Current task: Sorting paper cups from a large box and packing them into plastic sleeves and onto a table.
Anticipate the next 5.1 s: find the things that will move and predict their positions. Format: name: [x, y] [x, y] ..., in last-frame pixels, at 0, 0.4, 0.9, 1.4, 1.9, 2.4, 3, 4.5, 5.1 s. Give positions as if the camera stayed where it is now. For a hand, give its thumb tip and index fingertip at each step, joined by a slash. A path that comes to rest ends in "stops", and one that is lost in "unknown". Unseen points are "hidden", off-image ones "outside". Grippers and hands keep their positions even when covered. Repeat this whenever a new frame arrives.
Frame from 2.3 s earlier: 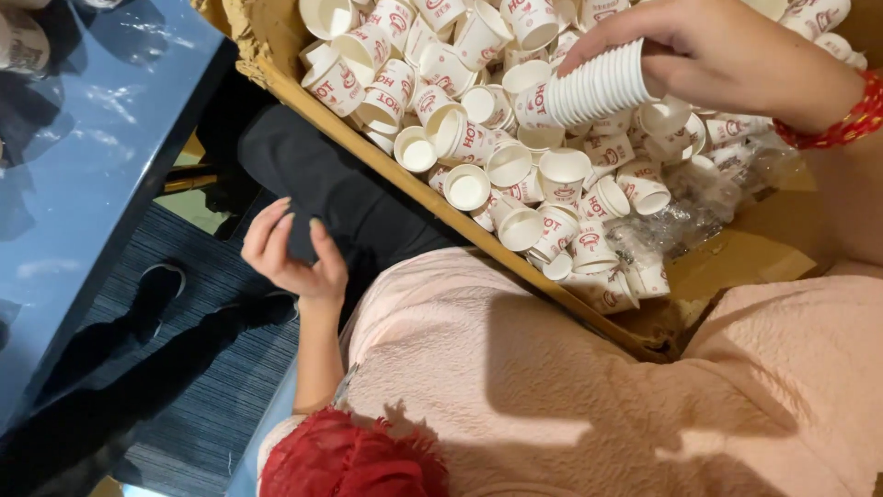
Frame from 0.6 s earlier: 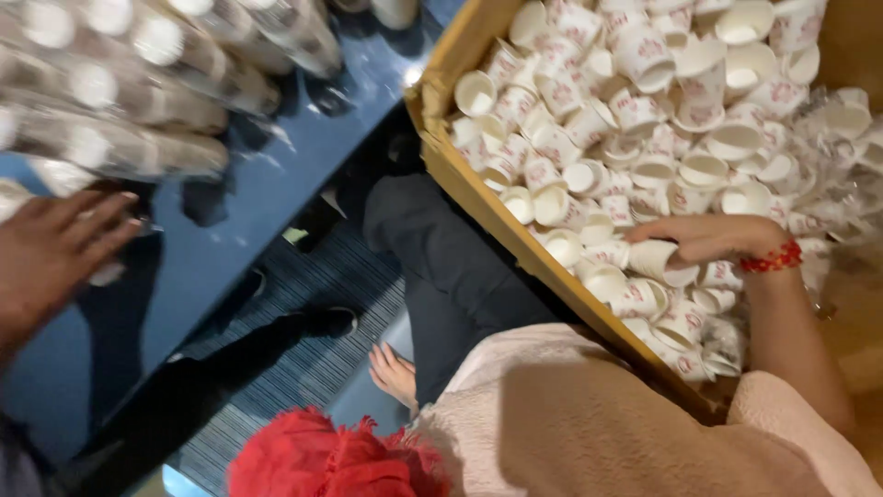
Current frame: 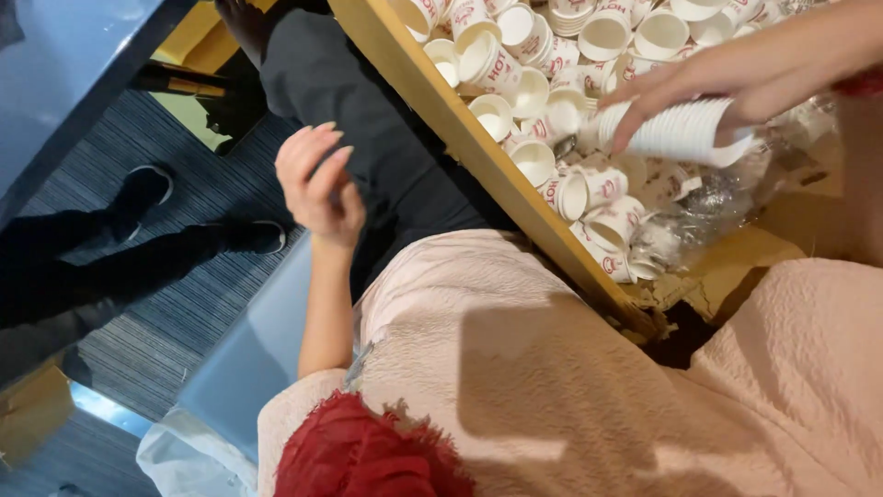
stack of nested white paper cups: [665, 130] [685, 131] [621, 141] [571, 141] [579, 117] [493, 12] [530, 4] [549, 40] [549, 34]
left hand: [344, 164]/[343, 150] [492, 165]/[493, 127] [478, 139]/[476, 118] [468, 124]/[471, 104] [508, 124]/[502, 65] outside outside [594, 83]/outside [590, 85]/outside
right hand: [722, 144]/[610, 145] [786, 138]/[629, 158] [701, 142]/[568, 149] [622, 161]/[498, 133] [649, 126]/[537, 133] [492, 83]/outside [523, 67]/outside [609, 14]/outside [606, 22]/outside

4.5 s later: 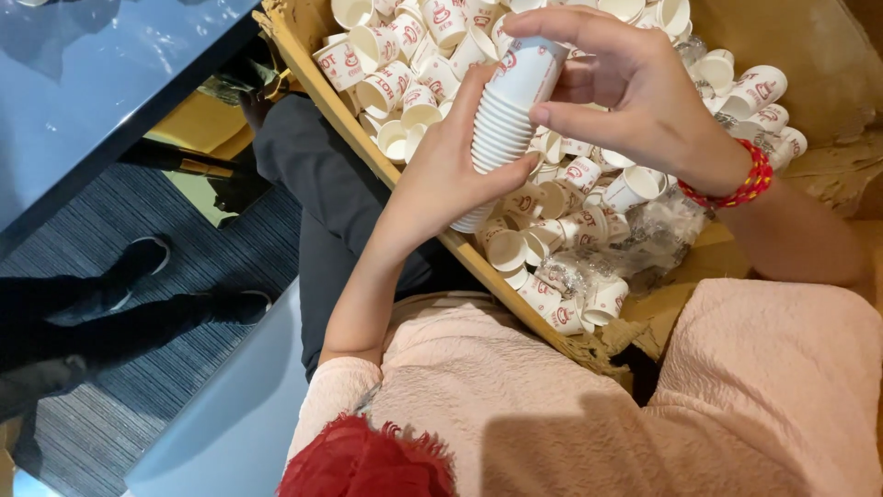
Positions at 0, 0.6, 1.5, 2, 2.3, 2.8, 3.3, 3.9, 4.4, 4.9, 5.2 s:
right hand: [538, 116]/[513, 41] [538, 122]/[517, 33] [538, 120]/[522, 28] [531, 128]/[523, 30] [529, 129]/[521, 40] [529, 131]/[530, 42] [532, 135]/[532, 29] [531, 141]/[529, 32] [529, 152]/[564, 70] [533, 145]/[540, 74] [532, 151]/[535, 73]

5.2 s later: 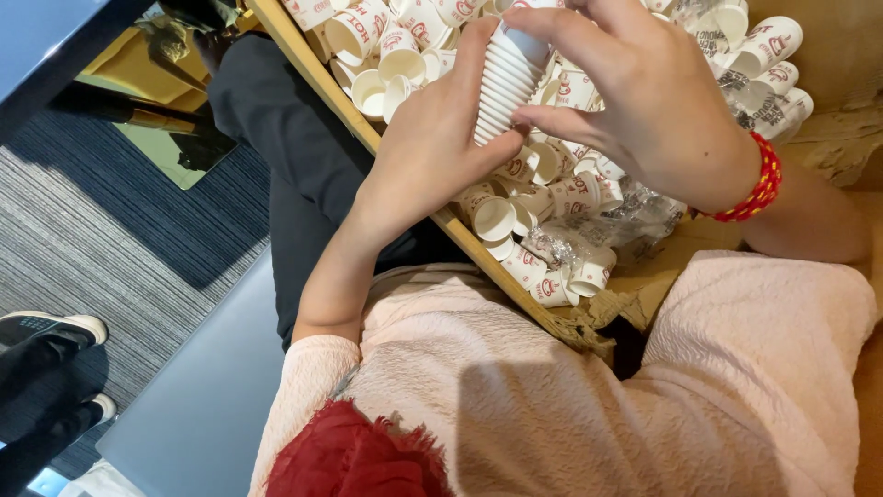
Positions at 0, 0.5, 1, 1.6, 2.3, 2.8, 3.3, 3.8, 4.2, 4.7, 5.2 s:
stack of nested white paper cups: [501, 95] [501, 94] [500, 93] [499, 93] [499, 92] [500, 83] [503, 81] [503, 81] [506, 76] [514, 85] [517, 89]
left hand: [515, 131]/[488, 16] [514, 134]/[481, 21] [514, 134]/[488, 26] [510, 134]/[485, 24] [477, 195]/[488, 20] [476, 184]/[484, 13] [479, 183]/[484, 14] [480, 185]/[484, 11] [488, 183]/[486, 13] [481, 195]/[496, 23] [494, 199]/[495, 22]
right hand: [519, 113]/[520, 23] [518, 113]/[519, 31] [510, 117]/[505, 35] [506, 123]/[502, 41] [506, 120]/[512, 42] [503, 118]/[512, 37] [501, 118]/[509, 31] [500, 123]/[513, 37] [500, 129]/[511, 25] [518, 116]/[535, 12] [517, 126]/[530, 9]

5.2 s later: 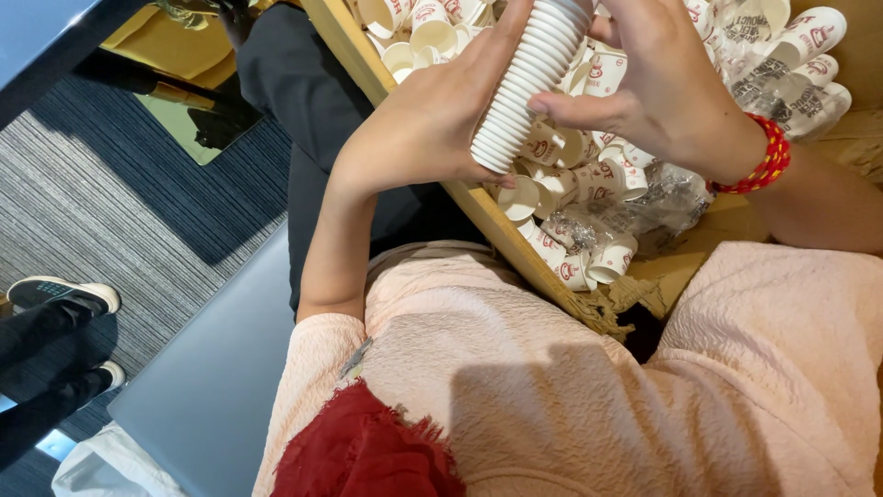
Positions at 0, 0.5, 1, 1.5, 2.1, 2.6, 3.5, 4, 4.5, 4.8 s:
left hand: [507, 186]/outside [513, 188]/outside [510, 186]/outside [505, 177]/outside [498, 186]/outside [493, 179]/outside [501, 187]/outside [509, 181]/outside [515, 163]/outside [513, 184]/[514, 0]
right hand: [533, 109]/outside [525, 123]/outside [523, 133]/outside [521, 136]/outside [523, 136]/outside [524, 140]/outside [518, 153]/outside [510, 156]/outside [511, 149]/[552, 3] [513, 151]/outside

